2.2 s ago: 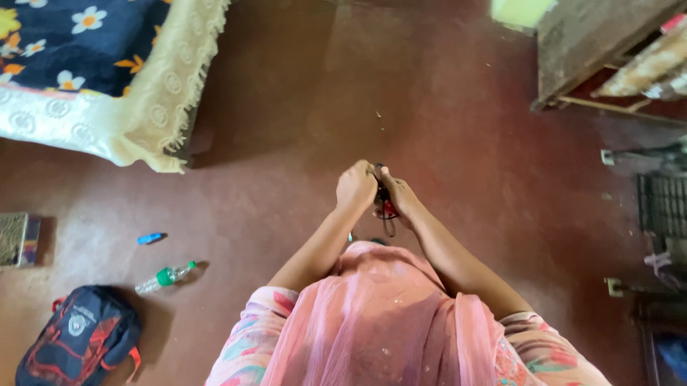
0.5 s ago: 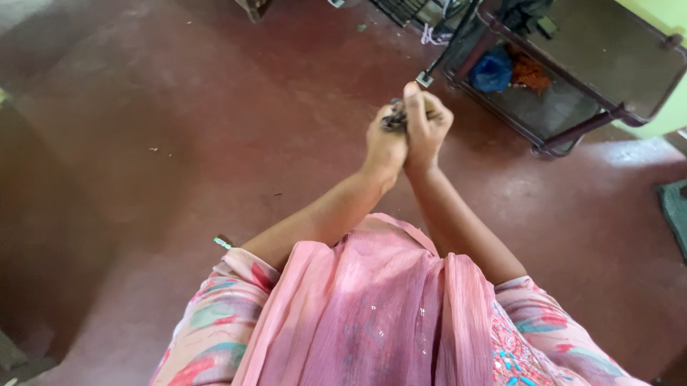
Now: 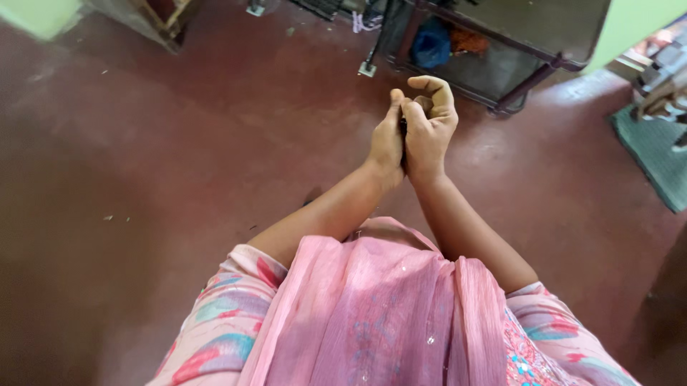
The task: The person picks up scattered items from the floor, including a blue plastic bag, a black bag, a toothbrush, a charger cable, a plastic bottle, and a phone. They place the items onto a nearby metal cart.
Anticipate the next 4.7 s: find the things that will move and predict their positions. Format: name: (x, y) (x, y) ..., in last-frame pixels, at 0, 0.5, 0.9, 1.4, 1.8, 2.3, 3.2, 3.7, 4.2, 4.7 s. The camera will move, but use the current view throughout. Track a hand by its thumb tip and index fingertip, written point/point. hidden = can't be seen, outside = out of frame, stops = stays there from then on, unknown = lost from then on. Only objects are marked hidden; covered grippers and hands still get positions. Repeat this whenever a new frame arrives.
black cable with red piece: (404, 129) hidden hidden hidden (445, 52) outside hidden hidden hidden hidden
left hand: (395, 98)/(423, 106) (394, 29)/(411, 36) outside outside outside outside (256, 35)/(281, 47) (194, 180)/(223, 185) (187, 272)/(206, 275) (134, 314)/(156, 321)
right hand: (410, 100)/(415, 85) (401, 10)/outside outside outside (468, 27)/(445, 38) outside/(465, 11) (325, 72)/(335, 77) (247, 155)/(253, 153) (224, 195)/(227, 188) (150, 245)/(155, 240)

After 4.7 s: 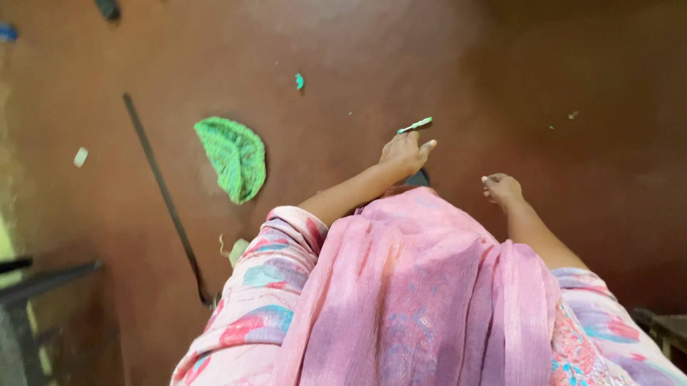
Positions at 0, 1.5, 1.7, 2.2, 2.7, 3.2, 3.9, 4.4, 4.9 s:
small teal plastic piece: (299, 81) (299, 81) (299, 81) (299, 81) (299, 81) (304, 90) (314, 121) (311, 107) (340, 127)
left hand: (434, 144)/(415, 141) (254, 114)/(242, 113) (270, 103)/(255, 96) (289, 100)/(278, 88) (293, 81)/(290, 83) (301, 71)/(307, 86) (305, 87)/(311, 97) (304, 58)/(304, 76) (320, 112)/(325, 129)
right hand: (482, 176)/(483, 179) (335, 100)/(346, 98) (327, 90)/(337, 86) (311, 97)/(318, 90) (306, 96)/(309, 89) (308, 90)/(306, 92) (310, 86)/(300, 90) (303, 72)/(297, 74) (313, 115)/(308, 121)

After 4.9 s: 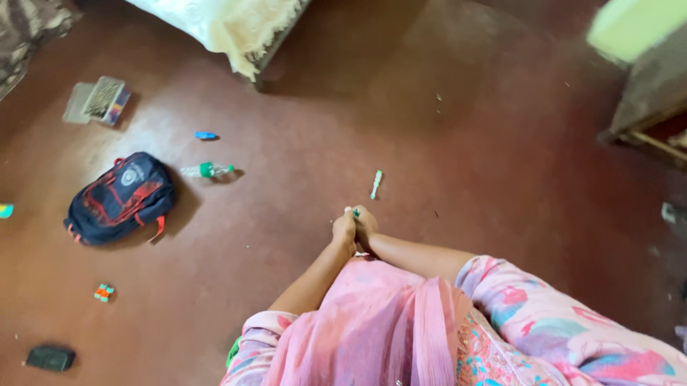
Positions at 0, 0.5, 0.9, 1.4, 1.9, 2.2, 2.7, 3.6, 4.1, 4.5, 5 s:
small teal plastic piece: (355, 214) (400, 217) (448, 271) (503, 333) outside (566, 347) (566, 347) (566, 347) (566, 347) (566, 347) (552, 346)
left hand: (347, 207)/(357, 217) (417, 207)/(421, 219) (527, 279)/(519, 281) (609, 382)/(583, 369) outside/(599, 373) (621, 373)/(590, 361) (589, 357)/(561, 346) (615, 385)/(589, 377) outside/(593, 380) (581, 354)/(579, 340) (549, 345)/(539, 335)
right hand: (346, 212)/(346, 221) (425, 213)/(420, 220) (520, 268)/(506, 275) (593, 377)/(587, 376) outside outside outside outside outside (570, 358)/(567, 359) (549, 346)/(543, 341)

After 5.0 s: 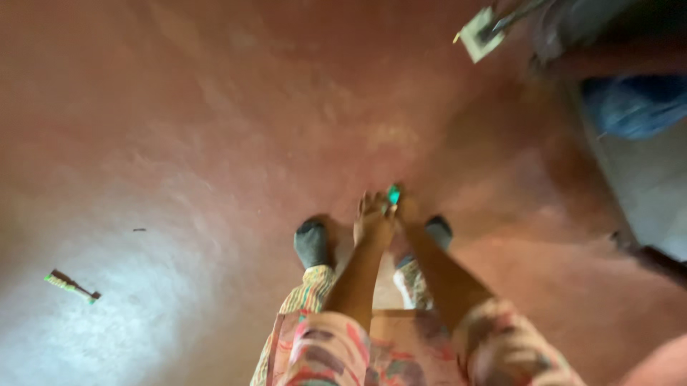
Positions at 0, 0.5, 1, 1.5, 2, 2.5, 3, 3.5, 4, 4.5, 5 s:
small teal plastic piece: (394, 195) (464, 283) outside outside stops
left hand: (389, 203)/(376, 192) (484, 281)/(461, 265) outside (649, 329)/(578, 277) outside outside outside outside outside outside (80, 300)/(82, 301)
right hand: (399, 186)/(391, 184) (491, 282)/(468, 274) outside (621, 309)/(571, 322) outside/(419, 376) outside outside outside outside outside (69, 283)/(71, 283)

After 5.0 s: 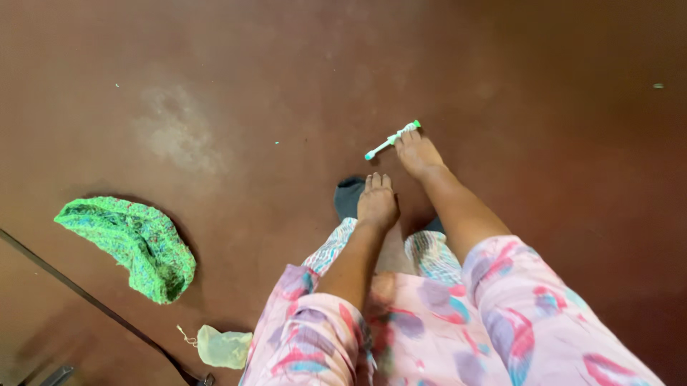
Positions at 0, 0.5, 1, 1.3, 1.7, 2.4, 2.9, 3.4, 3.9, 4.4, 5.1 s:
green and white toothbrush: (393, 139) (439, 204) (541, 348) outside outside outside outside outside outside outside outside
left hand: (396, 196)/(386, 176) (404, 241)/(401, 209) outside/(498, 366) outside outside outside outside outside outside outside outside
right hand: (406, 153)/(401, 141) (410, 227)/(406, 218) outside outside outside outside outside outside outside outside outside

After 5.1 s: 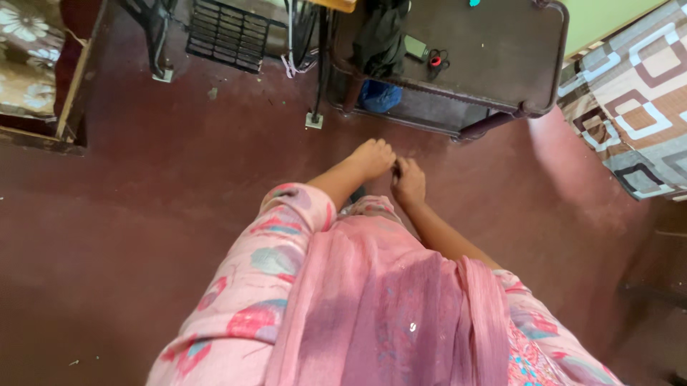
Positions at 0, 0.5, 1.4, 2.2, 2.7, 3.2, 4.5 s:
green and white toothbrush: (418, 136) (469, 35) (464, 45) hidden hidden hidden hidden
left hand: (386, 163)/(385, 159) (446, 54)/(452, 35) (231, 157)/(224, 160) outside outside outside outside
right hand: (395, 170)/(394, 162) (474, 66)/(477, 50) (288, 248)/(283, 238) outside outside outside outside

